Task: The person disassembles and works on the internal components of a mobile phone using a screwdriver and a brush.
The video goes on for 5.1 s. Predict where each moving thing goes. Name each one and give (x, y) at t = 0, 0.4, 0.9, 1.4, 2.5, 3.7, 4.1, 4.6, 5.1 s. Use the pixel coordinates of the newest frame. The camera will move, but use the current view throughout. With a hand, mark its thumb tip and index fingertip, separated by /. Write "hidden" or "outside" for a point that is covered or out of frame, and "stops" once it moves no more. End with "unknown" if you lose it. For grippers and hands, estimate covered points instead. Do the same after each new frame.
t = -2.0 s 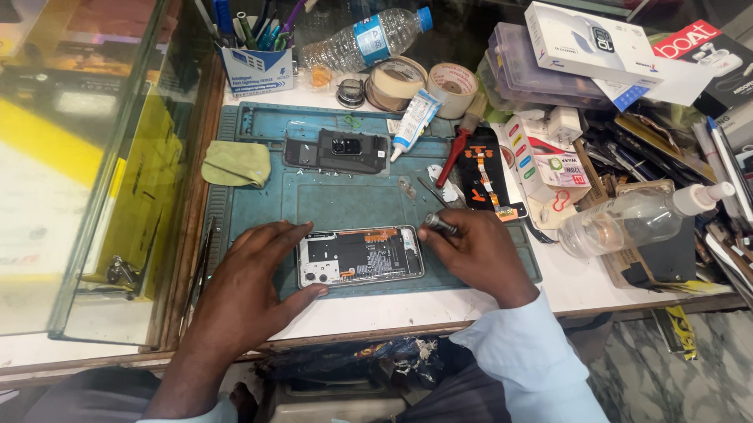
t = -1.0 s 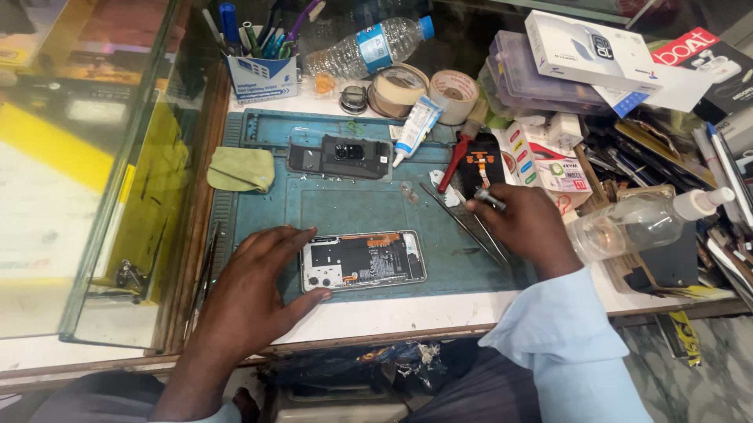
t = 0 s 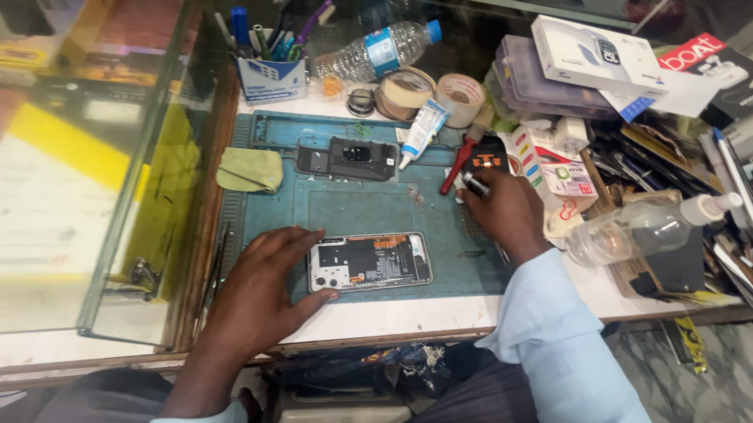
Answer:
silver precision screwdriver: (475, 184) (388, 159) (384, 141) (375, 141) (407, 118) (413, 123) (416, 124) (389, 120) (357, 129)
dark phone back cover: (345, 159) (345, 159) (346, 157) (342, 162) (363, 139) (367, 140) (371, 139) (350, 143) (330, 158)
small black camera lens cover: (355, 154) (355, 154) (357, 157) (350, 163) (375, 134) (381, 138) (384, 137) (364, 139) (340, 154)
left hand: (328, 295)/(316, 231) (327, 297)/(317, 232) (325, 300)/(317, 235) (326, 302)/(318, 233) (407, 252)/(380, 197) (279, 165)/(271, 145) (261, 175)/(268, 173) (276, 184)/(269, 179) (271, 167)/(261, 159)
right hand: (457, 190)/(469, 183) (383, 172)/(378, 143) (376, 170)/(364, 128) (361, 166)/(362, 139) (385, 143)/(401, 124) (392, 145)/(407, 133) (392, 145)/(406, 133) (373, 145)/(386, 126) (347, 152)/(353, 129)

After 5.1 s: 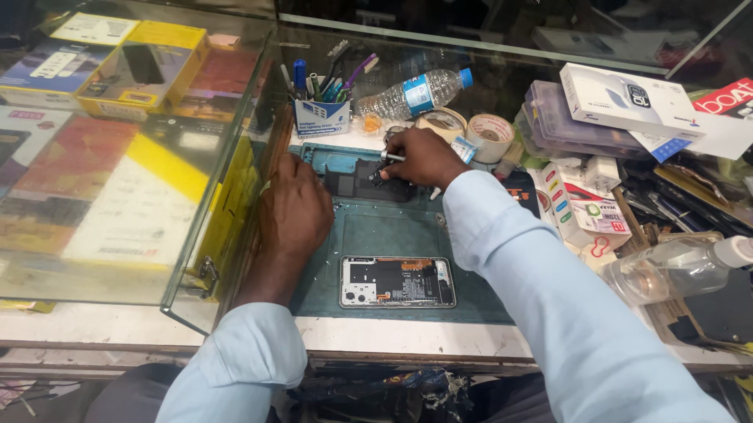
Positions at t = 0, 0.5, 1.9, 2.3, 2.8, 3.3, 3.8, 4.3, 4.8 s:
silver precision screwdriver: (394, 156) (415, 156) (493, 267) (494, 268) (495, 234) (503, 234) (490, 248) (485, 249) (474, 249)
green cloth: hidden (275, 188) (296, 193) stops
left hand: (319, 185)/(311, 178) (340, 188)/(336, 187) (380, 279)/(374, 273) (380, 278)/(375, 272) (393, 304)/(384, 247) (401, 314)/(388, 246) stops
right hand: (384, 176)/(391, 156) (396, 170)/(395, 151) (478, 274)/(482, 269) (489, 275)/(482, 266) (486, 248)/(486, 228) (490, 241)/(499, 220) (476, 258)/(487, 240) (471, 260)/(480, 244) (460, 263)/(489, 229)

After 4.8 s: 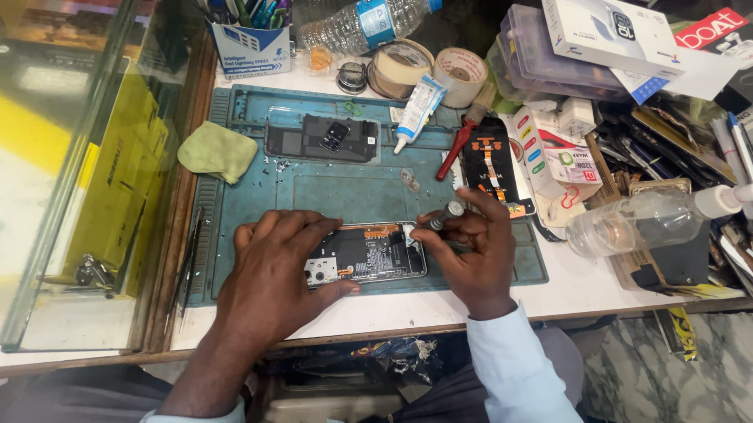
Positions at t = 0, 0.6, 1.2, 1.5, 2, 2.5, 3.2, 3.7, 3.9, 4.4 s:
silver precision screwdriver: (439, 220) (436, 221) (439, 219) (435, 215) (335, 178) (421, 172) (465, 245) (465, 235) (463, 231) (458, 233)
right hand: (422, 235)/(456, 197) (413, 234)/(450, 195) (440, 228)/(446, 183) (446, 237)/(423, 212) (371, 197)/(355, 172) (408, 191)/(420, 161) (450, 255)/(482, 216) (449, 245)/(483, 209) (447, 241)/(479, 204) (441, 243)/(473, 204)

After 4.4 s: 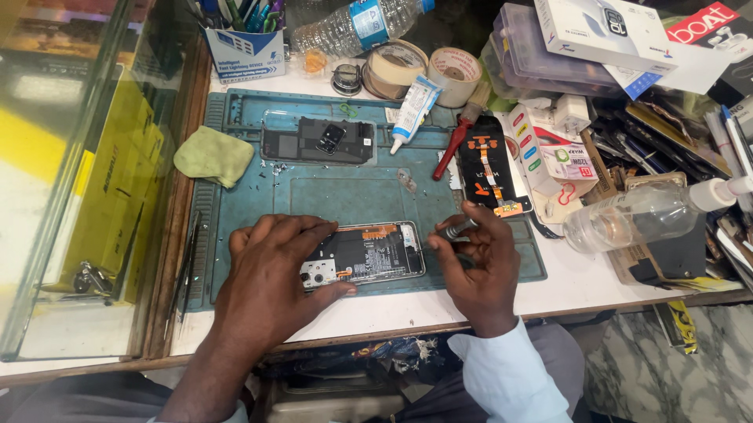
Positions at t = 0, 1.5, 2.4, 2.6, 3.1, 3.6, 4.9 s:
silver precision screwdriver: (453, 231) (450, 223) (448, 221) (446, 217) (444, 219) (441, 227) (455, 226)
right hand: (437, 241)/(467, 202) (435, 242)/(449, 195) (437, 247)/(453, 191) (431, 242)/(450, 187) (436, 245)/(446, 189) (443, 249)/(445, 194) (444, 234)/(477, 181)

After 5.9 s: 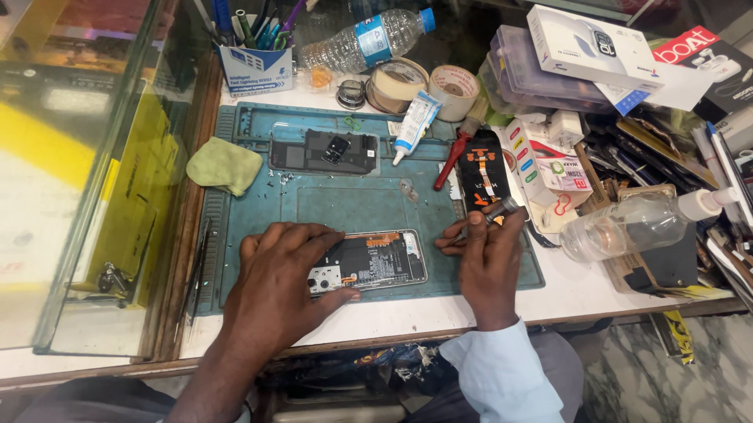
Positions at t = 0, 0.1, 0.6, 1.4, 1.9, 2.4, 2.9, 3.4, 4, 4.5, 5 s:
silver precision screwdriver: (485, 220) (487, 219) (495, 208) (439, 212) (438, 212) (442, 208) stops
right hand: (476, 212)/(483, 211) (481, 212)/(486, 212) (471, 208)/(491, 186) (424, 223)/(449, 181) (412, 225)/(445, 186) (423, 226)/(440, 174) (432, 225)/(437, 181) (440, 227)/(441, 183) (444, 228)/(438, 178) (441, 220)/(442, 181) (442, 229)/(449, 180)

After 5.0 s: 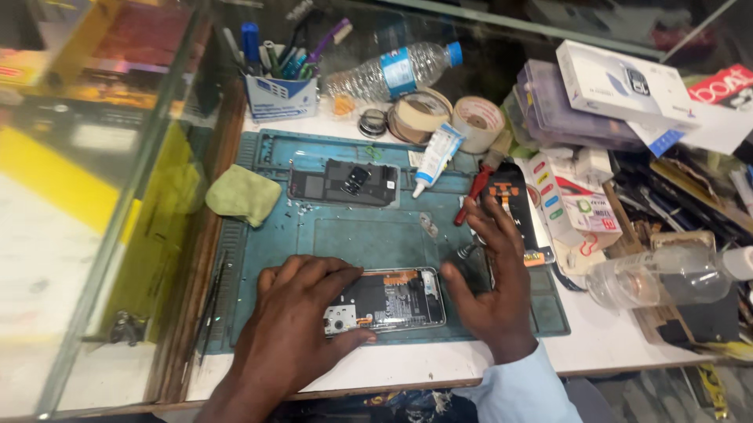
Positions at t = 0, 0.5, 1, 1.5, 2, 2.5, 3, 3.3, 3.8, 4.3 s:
silver precision screwdriver: (467, 249) (466, 246) (464, 249) (496, 242) (504, 243) (507, 241) (457, 245) stops
right hand: (463, 268)/(472, 219) (460, 265)/(466, 216) (448, 262)/(474, 213) (482, 254)/(522, 207) (500, 239)/(501, 237) (492, 238)/(500, 227) (445, 256)/(466, 212) (442, 254)/(464, 211) (435, 256)/(460, 213) (439, 257)/(453, 215)

